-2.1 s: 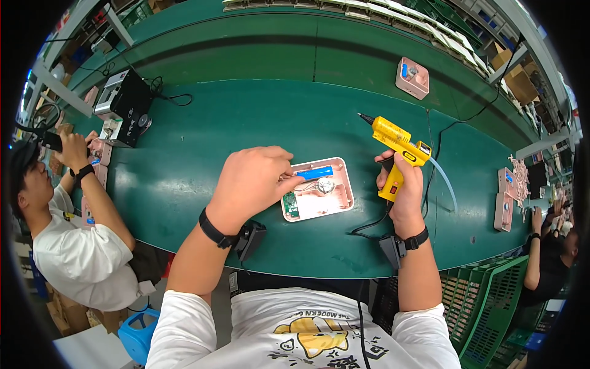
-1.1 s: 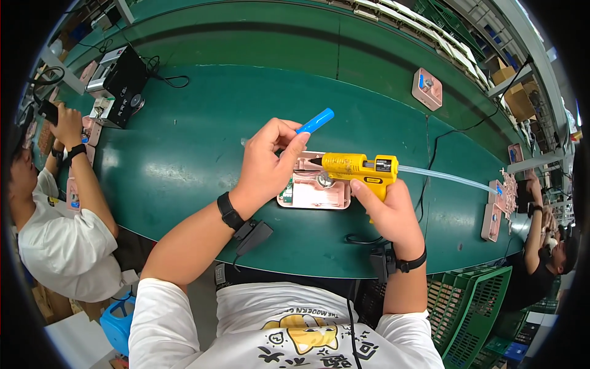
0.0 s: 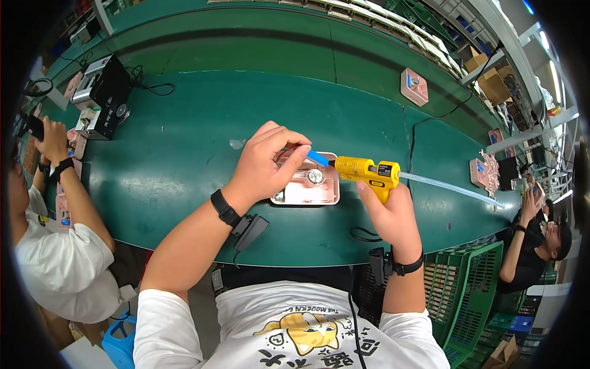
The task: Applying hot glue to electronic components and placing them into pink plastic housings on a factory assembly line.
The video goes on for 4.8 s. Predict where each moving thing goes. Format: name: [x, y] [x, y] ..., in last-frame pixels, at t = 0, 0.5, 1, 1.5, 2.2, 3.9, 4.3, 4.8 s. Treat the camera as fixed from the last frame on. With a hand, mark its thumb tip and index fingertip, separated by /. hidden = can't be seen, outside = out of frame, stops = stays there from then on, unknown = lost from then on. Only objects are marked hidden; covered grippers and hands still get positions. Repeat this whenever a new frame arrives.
yellow hot glue gun: [369, 173] [369, 175] [365, 168] [367, 180] [336, 170] [387, 136] [381, 136] [380, 139]
pink plastic housing: [305, 181] [305, 181] [300, 177] [300, 178] [297, 182] [283, 17] stops
blue cylindrical battery: [315, 157] [318, 163] [312, 162] [309, 160] [287, 163] [278, 10] stops
left hand: [306, 151]/[302, 147] [306, 157]/[299, 152] [296, 156]/[291, 153] [294, 157]/[294, 154] [280, 168]/[304, 153] [264, 132]/[263, 104] [269, 145]/[272, 136] [251, 127]/[245, 114]
right hand: [361, 187]/[361, 184] [361, 189]/[360, 187] [358, 180]/[358, 186] [359, 193]/[359, 194] [330, 187]/[329, 183] [384, 138]/[372, 143] [374, 141]/[367, 141] [368, 144]/[367, 141]

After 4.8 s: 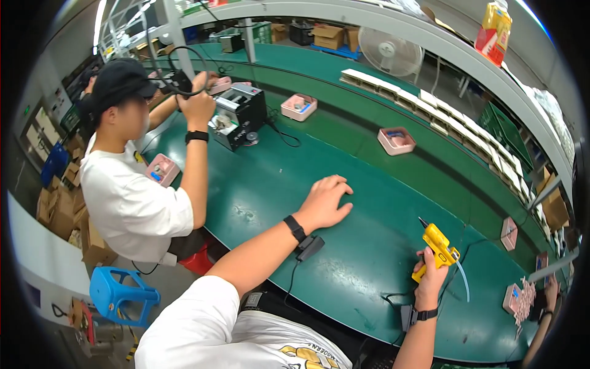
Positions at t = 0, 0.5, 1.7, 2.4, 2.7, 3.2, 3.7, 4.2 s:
pink plastic housing: [299, 107] [299, 107] [356, 155] [367, 280] [361, 282] [357, 286] stops
blue cylindrical battery: [304, 108] [304, 108] [349, 148] [375, 270] [372, 272] [369, 273] [371, 274] [346, 265]
left hand: [349, 204]/[348, 192] [343, 184]/[341, 176] [336, 161]/[330, 152] [334, 292]/[355, 258] [345, 273]/[346, 260] [345, 271]/[345, 262] [346, 275]/[347, 266] [332, 269]/[330, 257]
right hand: [428, 249]/[428, 246] [430, 246]/[429, 245] [424, 246]/[423, 248] [427, 244]/[424, 246] [426, 244]/[425, 245] [424, 244]/[422, 246] [421, 244]/[420, 245] [417, 253]/[416, 247]

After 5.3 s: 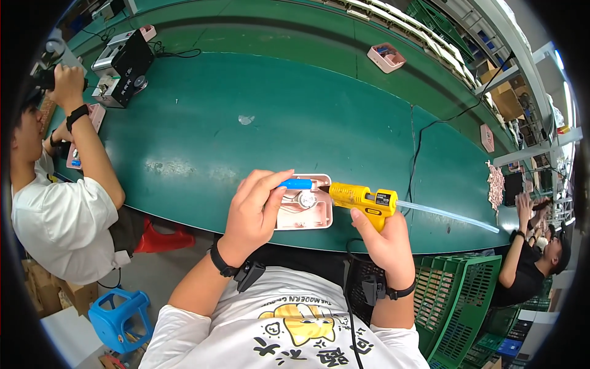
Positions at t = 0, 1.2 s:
yellow hot glue gun: [365, 200] [361, 189]

